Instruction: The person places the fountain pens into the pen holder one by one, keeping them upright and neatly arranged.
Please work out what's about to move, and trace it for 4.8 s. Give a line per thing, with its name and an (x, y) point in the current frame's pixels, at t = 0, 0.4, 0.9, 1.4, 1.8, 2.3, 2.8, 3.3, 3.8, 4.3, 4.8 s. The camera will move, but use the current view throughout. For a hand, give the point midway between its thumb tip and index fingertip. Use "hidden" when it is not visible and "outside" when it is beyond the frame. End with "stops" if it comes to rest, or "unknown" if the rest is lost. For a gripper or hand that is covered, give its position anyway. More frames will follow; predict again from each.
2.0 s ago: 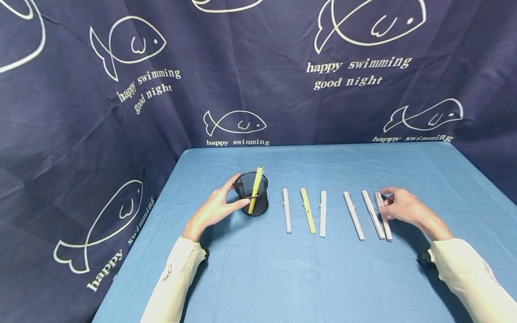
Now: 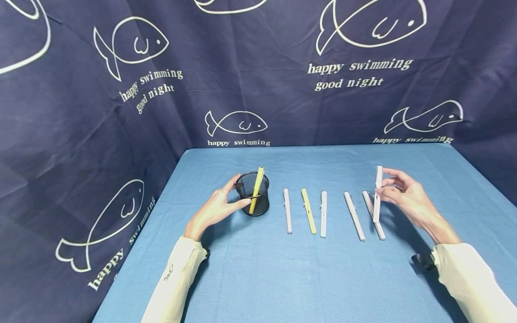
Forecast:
pale lilac fountain pen: (377, 194) (372, 190) (361, 186) (351, 184) (344, 183) (338, 180) (332, 178) (327, 177) (321, 177) (315, 175) (309, 175)
right hand: (385, 181) (379, 177) (368, 173) (359, 170) (350, 170) (344, 167) (339, 166) (334, 165) (328, 164) (322, 163) (315, 163)

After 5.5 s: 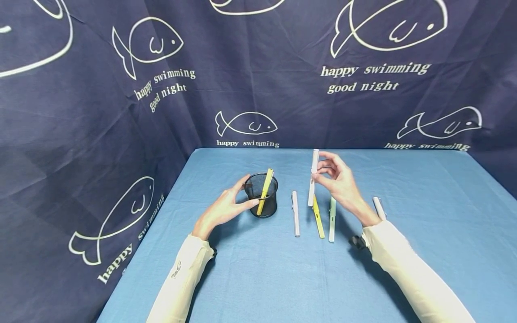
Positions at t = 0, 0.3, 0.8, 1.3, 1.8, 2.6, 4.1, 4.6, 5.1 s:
pale lilac fountain pen: (313, 178) (311, 178) (306, 176) (301, 176) (295, 175) (289, 172) (277, 165) stops
right hand: (321, 165) (318, 165) (314, 164) (308, 163) (302, 162) (296, 160) (285, 153) stops

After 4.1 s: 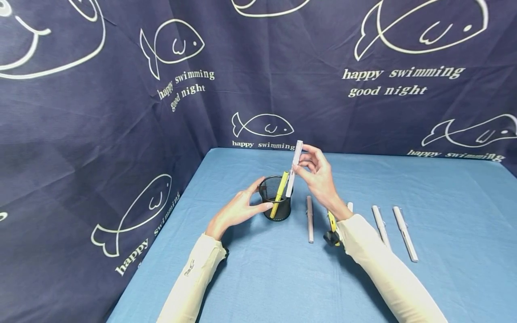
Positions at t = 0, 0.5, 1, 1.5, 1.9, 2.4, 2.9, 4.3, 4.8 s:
pale lilac fountain pen: (294, 169) (293, 170) (291, 171) (292, 176) (281, 194) stops
right hand: (303, 157) (301, 158) (299, 159) (301, 163) (305, 165) (322, 165) (332, 167) (357, 171) (370, 170)

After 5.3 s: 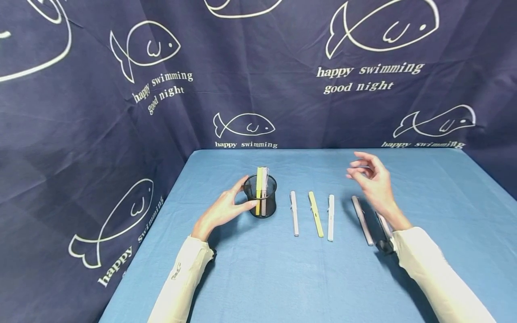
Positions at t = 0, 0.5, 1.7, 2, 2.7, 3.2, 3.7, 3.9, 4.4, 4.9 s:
right hand: (357, 162) (368, 163) (384, 171) (387, 173) (392, 176) (394, 177) (395, 180) (396, 181) (396, 183) (398, 186)

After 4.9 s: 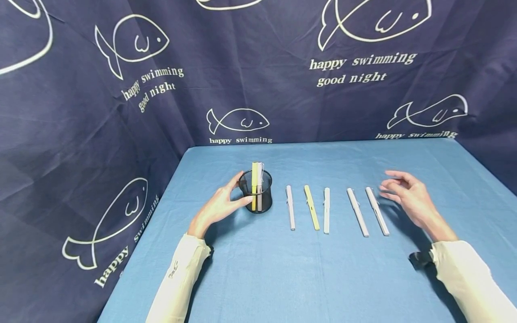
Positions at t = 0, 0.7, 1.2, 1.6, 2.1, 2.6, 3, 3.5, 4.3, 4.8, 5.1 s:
right hand: (392, 178) (392, 180) (389, 185) (388, 187) (384, 190) (381, 194) (382, 193) (380, 194) stops

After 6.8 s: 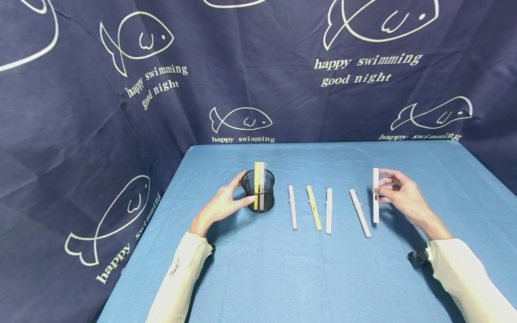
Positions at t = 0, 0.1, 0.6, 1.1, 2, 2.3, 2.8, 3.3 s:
pale pinkish-white fountain pen: (376, 196) (376, 195) (375, 191) (368, 188) (354, 181) (348, 179) (338, 179) (330, 178)
right hand: (382, 180) (382, 180) (382, 176) (375, 172) (360, 165) (353, 163) (344, 163) (337, 162)

